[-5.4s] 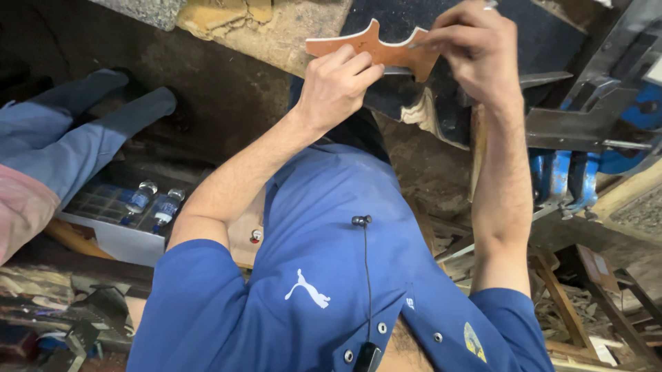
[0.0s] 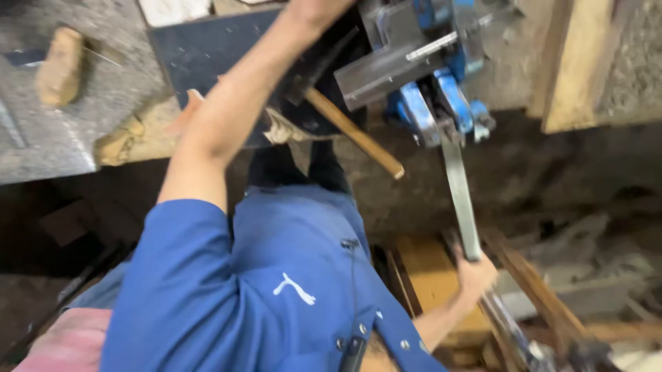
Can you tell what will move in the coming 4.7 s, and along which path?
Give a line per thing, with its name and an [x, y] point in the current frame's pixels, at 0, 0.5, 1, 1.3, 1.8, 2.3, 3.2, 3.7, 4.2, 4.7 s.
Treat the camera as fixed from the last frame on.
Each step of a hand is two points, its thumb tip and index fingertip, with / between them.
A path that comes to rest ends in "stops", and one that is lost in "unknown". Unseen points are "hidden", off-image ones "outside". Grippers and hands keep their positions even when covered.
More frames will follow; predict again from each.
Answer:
orange shaped template: [194, 103] [194, 103] [194, 103] [194, 103] [194, 103] [200, 104] [211, 107] [207, 107] stops
bent steel strip: hidden hidden hidden [340, 71] [248, 132] [223, 110] [224, 111] [228, 111] [230, 108] [234, 114]
long steel bender lever: [460, 196] [468, 198] [462, 182] [454, 189] stops
right hand: [455, 236]/[469, 237] [460, 237]/[475, 236] [454, 210]/[471, 206] [349, 128]/[350, 109] [272, 116]/[270, 134] [261, 115]/[249, 88] [268, 114]/[261, 100] [257, 112]/[253, 101] [251, 108]/[248, 99] [271, 125]/[267, 118]

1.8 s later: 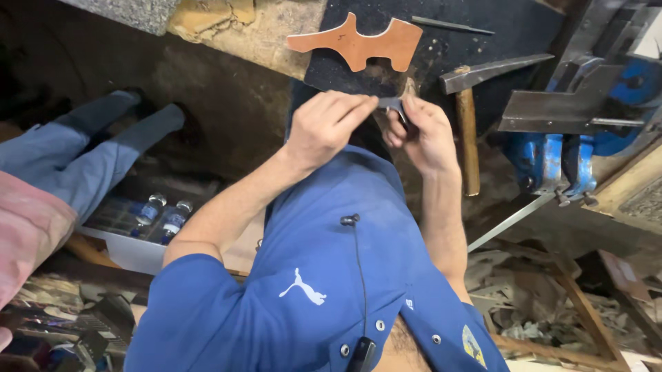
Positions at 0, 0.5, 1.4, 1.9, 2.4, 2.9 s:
bent steel strip: [390, 103] [368, 62] [367, 64] [368, 63] [368, 60] [405, 86]
left hand: [358, 115]/[371, 96] [350, 89]/[350, 79] [350, 91]/[353, 72] [351, 90]/[353, 74] [350, 86]/[351, 73] [379, 80]/[398, 64]
right hand: [415, 97]/[395, 110] [388, 82]/[403, 53] [391, 82]/[400, 68] [386, 77]/[395, 66] [385, 71]/[392, 61] [420, 111]/[416, 101]

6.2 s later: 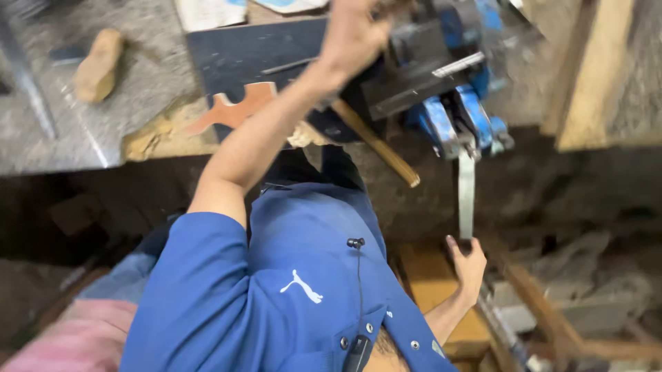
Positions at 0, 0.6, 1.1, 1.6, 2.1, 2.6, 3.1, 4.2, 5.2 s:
orange shaped template: [234, 113] [234, 113] [234, 113] [241, 110] stops
bent steel strip: hidden [302, 82] [237, 116] [246, 118] [248, 117] [245, 118] [258, 119] hidden hidden
long steel bender lever: [467, 198] [468, 199] [468, 199] [468, 199] [468, 199] [468, 199] [468, 199] [471, 207] [464, 212]
right hand: [453, 236]/[467, 236] [336, 102]/[325, 109] [273, 124]/[272, 83] [279, 133]/[266, 93] [288, 124]/[274, 97] [287, 123]/[275, 98] [285, 125]/[275, 111] [453, 240]/[466, 247] [461, 251]/[473, 257]

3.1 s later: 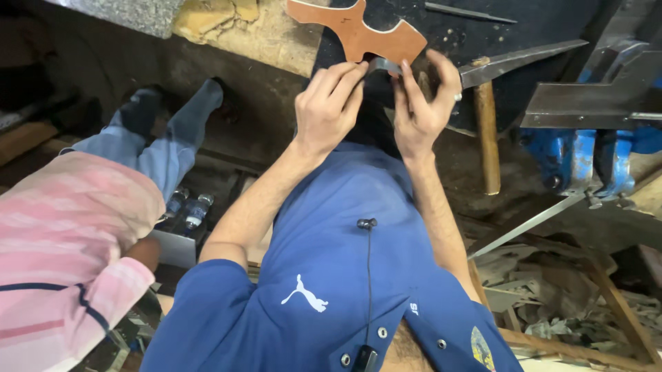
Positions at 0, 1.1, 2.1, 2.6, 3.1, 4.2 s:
bent steel strip: [383, 65] hidden hidden hidden hidden [341, 53]
long steel bender lever: [525, 225] [494, 215] [482, 216] [487, 220] [503, 204] [519, 224]
right hand: [398, 81]/[405, 63] [464, 237]/[469, 245] [464, 247]/[470, 254] [467, 244]/[476, 247] [470, 230]/[484, 232] [383, 70]/[401, 16]

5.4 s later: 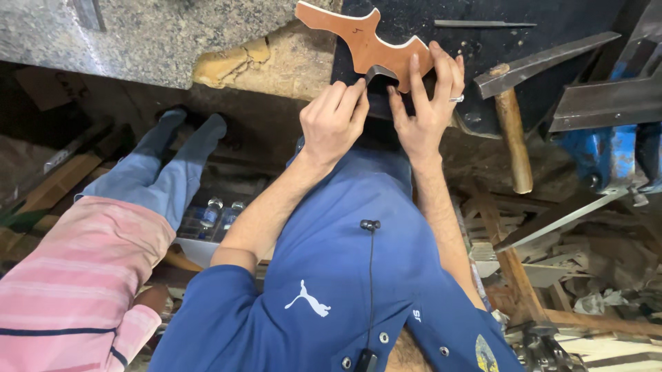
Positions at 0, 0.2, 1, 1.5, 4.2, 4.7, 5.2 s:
bent steel strip: [378, 70] [379, 70] [381, 68] [414, 103] hidden hidden hidden
long steel bender lever: [556, 219] [556, 219] [556, 219] [556, 219] [509, 205] [515, 203] [559, 211]
left hand: [363, 89]/[363, 81] [365, 89]/[364, 78] [366, 86]/[366, 72] [389, 99]/[406, 83] unknown
right hand: [390, 88]/[412, 57] [392, 86]/[413, 56] [392, 84]/[412, 56] [418, 119]/[415, 106] [497, 238]/[504, 245] [503, 235]/[508, 243] [533, 220]/[562, 224]

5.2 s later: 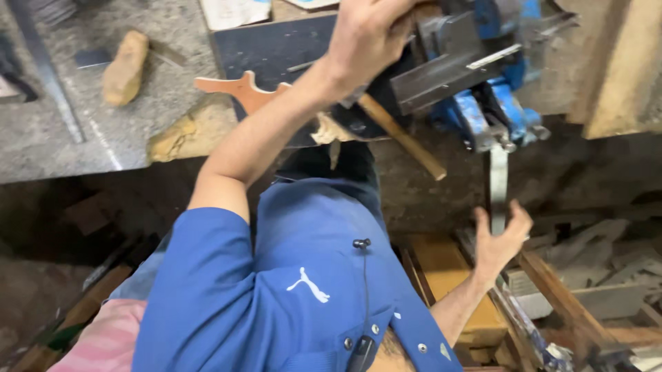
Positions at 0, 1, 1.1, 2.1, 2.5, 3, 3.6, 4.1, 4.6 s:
orange shaped template: [251, 95] [251, 95] [269, 95] [269, 96] [266, 106] [261, 102] [256, 100] stops
bent steel strip: hidden [258, 118] [252, 116] [263, 106] [270, 116] [265, 117] [268, 114] [282, 117] [339, 113]
left hand: [419, 18]/[421, 5] [248, 131]/[239, 119] [249, 131]/[241, 120] [257, 120]/[251, 120] [267, 130]/[261, 128] [261, 132]/[255, 130] [264, 130]/[258, 128] [270, 132]/[260, 121] [321, 144]/[319, 130]
right hand: [476, 207]/[506, 202] [285, 112]/[289, 106] [282, 117]/[291, 94] [285, 119]/[286, 95] [295, 125]/[291, 100] [289, 130]/[292, 99] [294, 127]/[293, 101] [302, 127]/[297, 107] [348, 124]/[349, 91]

